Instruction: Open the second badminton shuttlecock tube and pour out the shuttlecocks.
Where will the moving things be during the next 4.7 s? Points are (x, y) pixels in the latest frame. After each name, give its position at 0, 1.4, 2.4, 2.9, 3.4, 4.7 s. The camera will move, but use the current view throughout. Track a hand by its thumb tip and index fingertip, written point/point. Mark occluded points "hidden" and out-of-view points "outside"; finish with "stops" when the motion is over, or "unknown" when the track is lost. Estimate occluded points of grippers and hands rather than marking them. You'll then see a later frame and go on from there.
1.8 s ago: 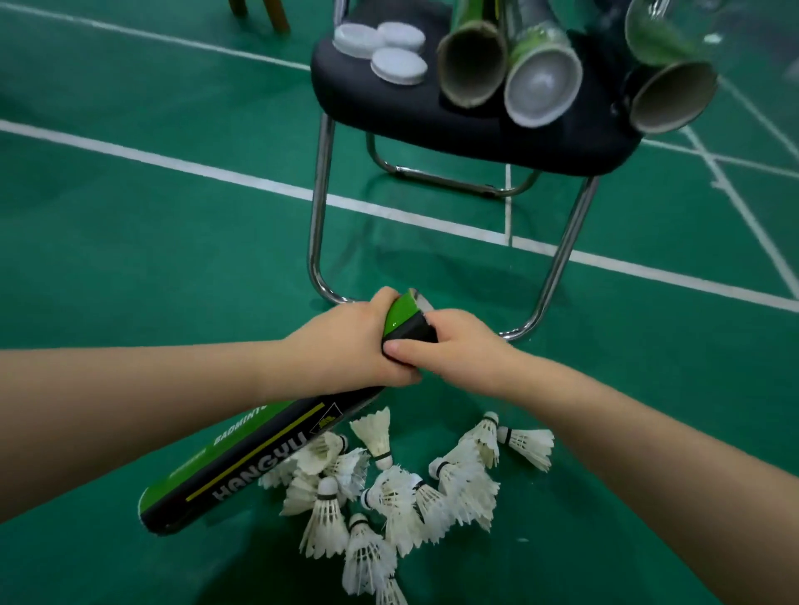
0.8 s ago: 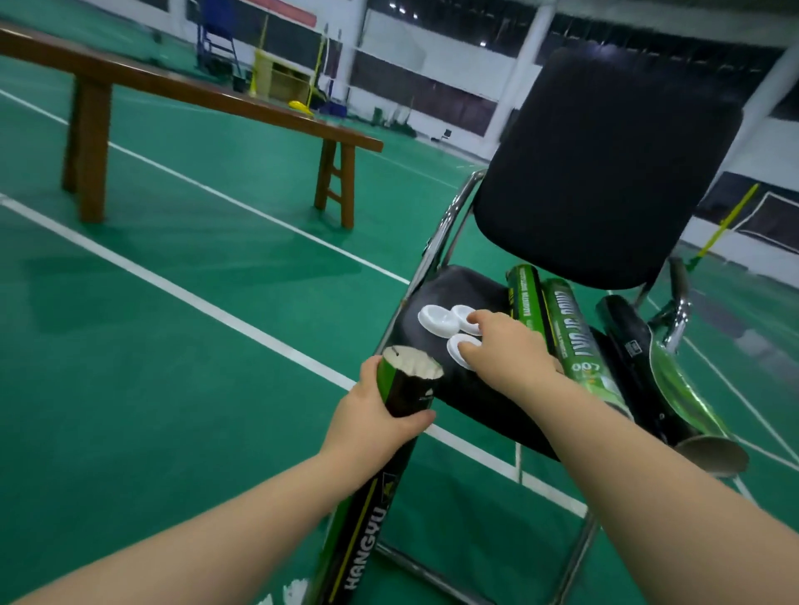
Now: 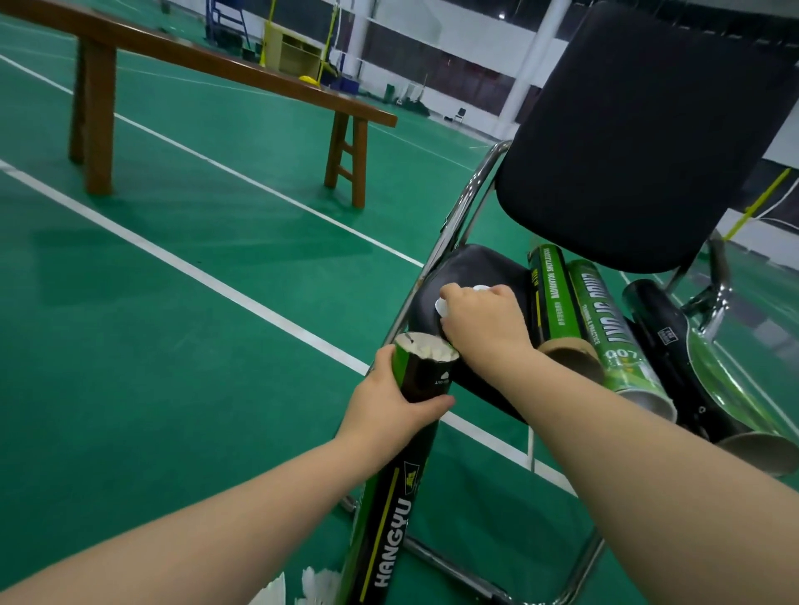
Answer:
black and green Hangyu tube: (393, 480) (530, 580) outside outside outside hidden
white plastic tube cap: (444, 306) (560, 455) (598, 537) (587, 546) (586, 552) hidden
left hand: (453, 391)/(409, 344) (593, 539)/(555, 450) outside/(595, 533) (576, 513)/(601, 526) (582, 526)/(614, 562) unknown
right hand: (445, 303)/(447, 290) (571, 414)/(552, 414) (611, 506)/(594, 512) (589, 517)/(584, 515) (588, 515)/(568, 519) unknown

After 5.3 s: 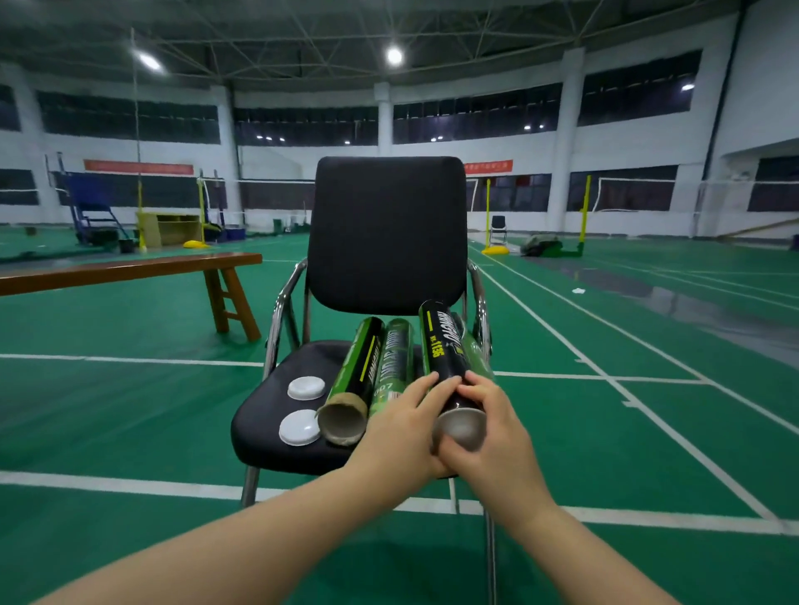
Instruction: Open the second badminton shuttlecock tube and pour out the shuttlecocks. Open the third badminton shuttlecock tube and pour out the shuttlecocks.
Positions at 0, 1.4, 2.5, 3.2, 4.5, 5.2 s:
black and green Hangyu tube: (447, 362) (409, 382) (409, 382) (409, 382) hidden hidden
white plastic tube cap: (461, 428) (417, 441) (417, 441) (417, 441) hidden hidden
black and green tube with brown taped rim: (356, 377) (351, 378) (312, 383) (127, 490) outside outside
light green shuttlecock tube: (393, 362) (382, 383) (298, 402) (298, 402) hidden hidden
left hand: (461, 451)/(460, 365) (347, 459)/(351, 401) (271, 532)/(292, 404) outside/(182, 520) outside outside
right hand: (430, 437)/(447, 389) (387, 488)/(378, 421) (360, 468)/(352, 395) outside/(177, 561) outside outside

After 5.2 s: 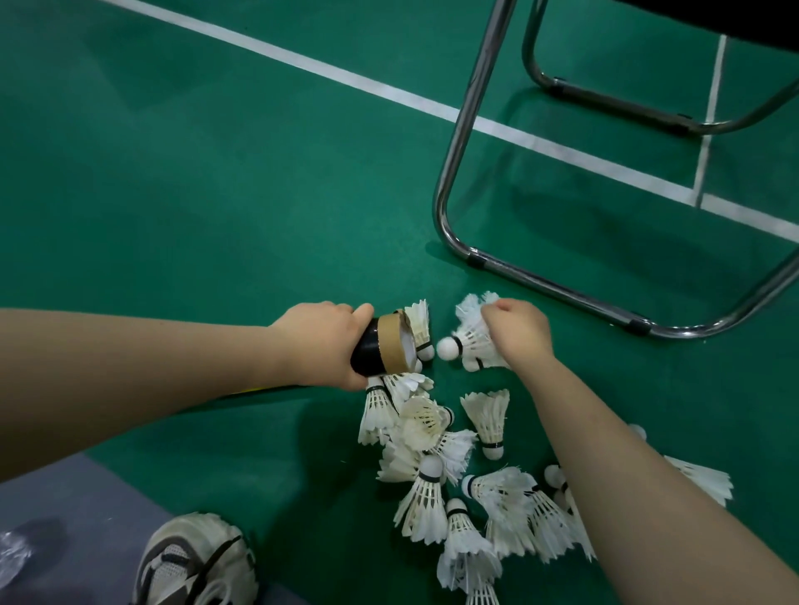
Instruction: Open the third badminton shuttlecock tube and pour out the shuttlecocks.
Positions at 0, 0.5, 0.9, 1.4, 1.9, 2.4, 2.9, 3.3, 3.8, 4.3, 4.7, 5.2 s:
black and green tube with brown taped rim: (300, 368) (270, 375) (222, 390) (256, 405) (247, 379) (211, 409) (200, 423) (224, 427) (254, 406) (249, 413) stops
white feather shuttlecock: (471, 338) (489, 383) stops
white feather shuttlecock: hidden (407, 339) (436, 327) (411, 316) hidden hidden hidden hidden hidden hidden hidden hidden
white feather shuttlecock: (407, 387) (407, 387) (407, 387) (407, 387) (407, 387) (394, 372) (412, 343) (395, 342) hidden hidden hidden hidden
white feather shuttlecock: (422, 422) (422, 422) (422, 422) (422, 422) (422, 422) (422, 422) (422, 422) (422, 422) (422, 422) (428, 400) (468, 342) (422, 352)
left hand: (369, 375)/(357, 328) (349, 382)/(337, 334) (344, 370)/(321, 324) (380, 379)/(355, 330) (374, 347)/(352, 299) (342, 378)/(318, 331) (332, 392)/(309, 345) (363, 398)/(341, 348) (392, 389)/(375, 334) (380, 387)/(359, 337) stops
right hand: (488, 311)/(492, 328) (423, 335)/(400, 291) (449, 307)/(449, 313) (414, 300)/(398, 324) (443, 285)/(427, 303) (405, 351)/(401, 360) (435, 323)/(431, 325) (406, 348)/(404, 346) (393, 355)/(386, 356) (420, 392)/(428, 375) (493, 335)/(485, 325) (421, 307)/(430, 306)

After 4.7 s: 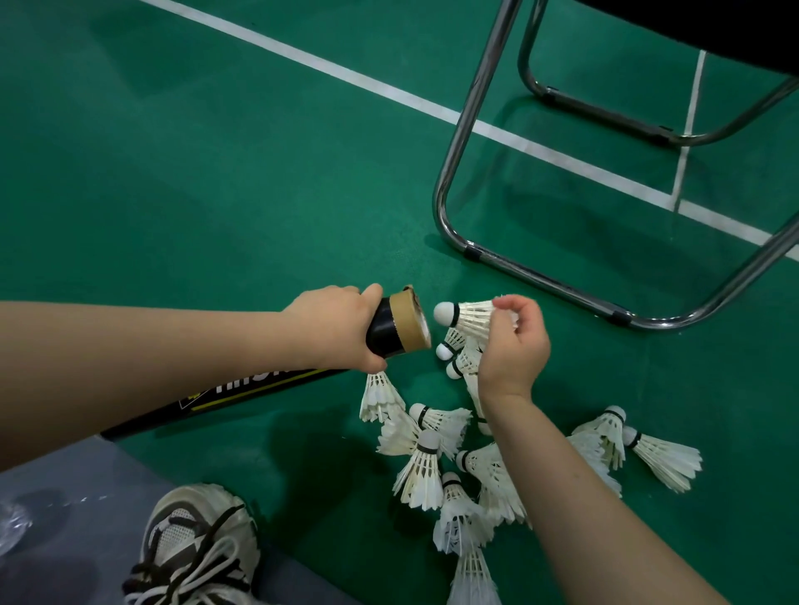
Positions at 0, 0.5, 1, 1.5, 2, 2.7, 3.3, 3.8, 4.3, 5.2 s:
black and green tube with brown taped rim: (262, 380) (264, 378) (274, 380) (243, 370) (240, 360) (229, 367) (252, 378) (228, 381) (224, 384) (258, 380)
white feather shuttlecock: (473, 318) (433, 324) hidden hidden hidden hidden hidden hidden hidden hidden
white feather shuttlecock: (380, 395) (380, 395) (380, 395) (380, 395) (391, 368) (403, 295) hidden hidden hidden hidden
white feather shuttlecock: (398, 433) (398, 433) (398, 433) (398, 433) (398, 433) (398, 433) (398, 433) (401, 426) (439, 285) hidden
left hand: (387, 360)/(367, 314) (388, 364)/(371, 316) (397, 370)/(382, 321) (373, 353)/(352, 306) (366, 342)/(344, 295) (358, 349)/(337, 301) (380, 356)/(357, 310) (361, 360)/(339, 314) (360, 364)/(339, 316) (391, 371)/(379, 321)
right hand: (495, 314)/(489, 303) (432, 284)/(439, 286) (388, 362)/(376, 354) (426, 346)/(419, 358) (379, 373)/(380, 371) (418, 297)/(424, 300) (419, 294)/(408, 308) (400, 415)/(397, 408) (460, 273)/(461, 280) (369, 350)/(358, 348)

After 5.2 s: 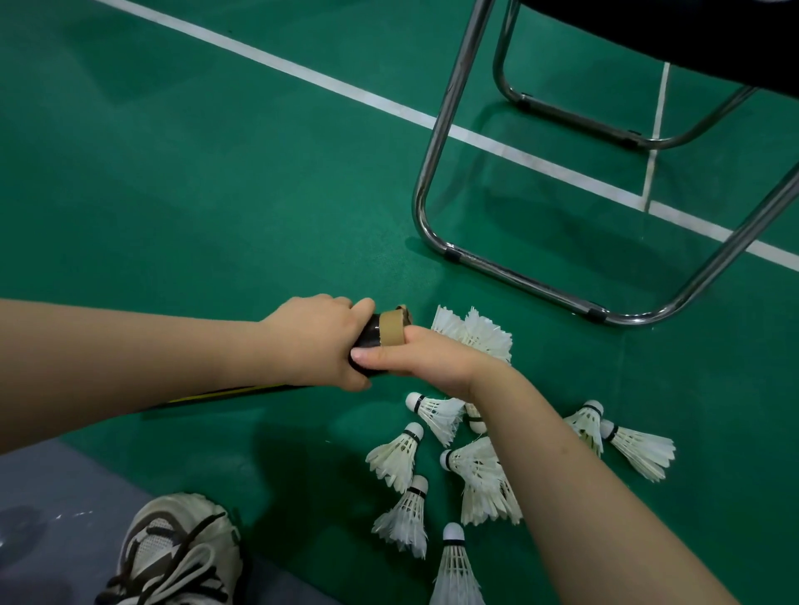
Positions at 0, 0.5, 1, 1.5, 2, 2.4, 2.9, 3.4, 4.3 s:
black and green tube with brown taped rim: (237, 387) (208, 373) (167, 401) (227, 383) (230, 384) (230, 384) (239, 391) (246, 388) (263, 390)
white feather shuttlecock: (396, 457) (396, 457) (396, 457) (391, 474) (427, 421) (454, 339) (448, 353) hidden hidden
left hand: (372, 373)/(359, 324) (345, 360)/(330, 309) (321, 390)/(308, 338) (364, 372)/(345, 317) (365, 372)/(346, 316) (368, 372)/(347, 319) (375, 373)/(354, 319) (384, 373)/(363, 319) (394, 380)/(374, 326)
right hand: (348, 353)/(337, 351) (439, 308)/(424, 319) (405, 388)/(397, 385) (380, 480)/(387, 438) (450, 401)/(434, 397) (446, 323)/(432, 319) (436, 280)/(408, 322) (412, 275)/(390, 309) (489, 384)/(491, 388)

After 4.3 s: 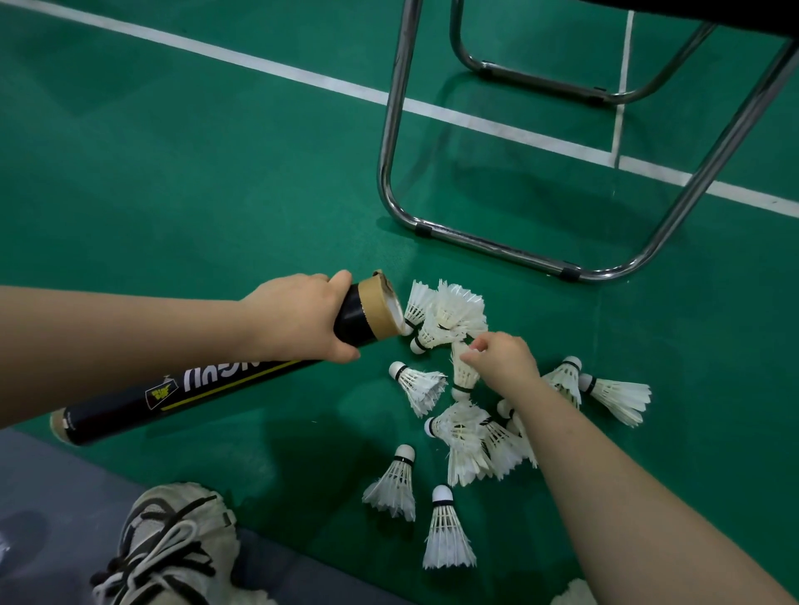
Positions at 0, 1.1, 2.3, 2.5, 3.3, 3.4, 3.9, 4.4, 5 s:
black and green tube with brown taped rim: (231, 372) (241, 378) (298, 389) (322, 386) (305, 379) (300, 379) (327, 380) (304, 377) (297, 378)
white feather shuttlecock: (537, 421) (537, 421) (537, 421) (542, 415) (515, 340) (508, 340) hidden hidden hidden
white feather shuttlecock: hidden hidden (569, 459) (569, 459) (569, 459) (569, 459) (569, 459) (567, 458) (580, 352)
left hand: (361, 351)/(337, 301) (381, 362)/(356, 310) (439, 390)/(423, 331) (457, 389)/(442, 330) (445, 379)/(429, 324) (443, 382)/(427, 325) (467, 397)/(453, 335) (441, 382)/(430, 326) (438, 380)/(424, 325)
right hand: (464, 350)/(467, 354) (366, 335)/(357, 341) (576, 387)/(569, 376) (563, 383)/(566, 381) (537, 340)/(533, 351) (522, 327)/(525, 339) (473, 403)/(459, 385) (576, 425)/(582, 436) (589, 318)/(580, 311)

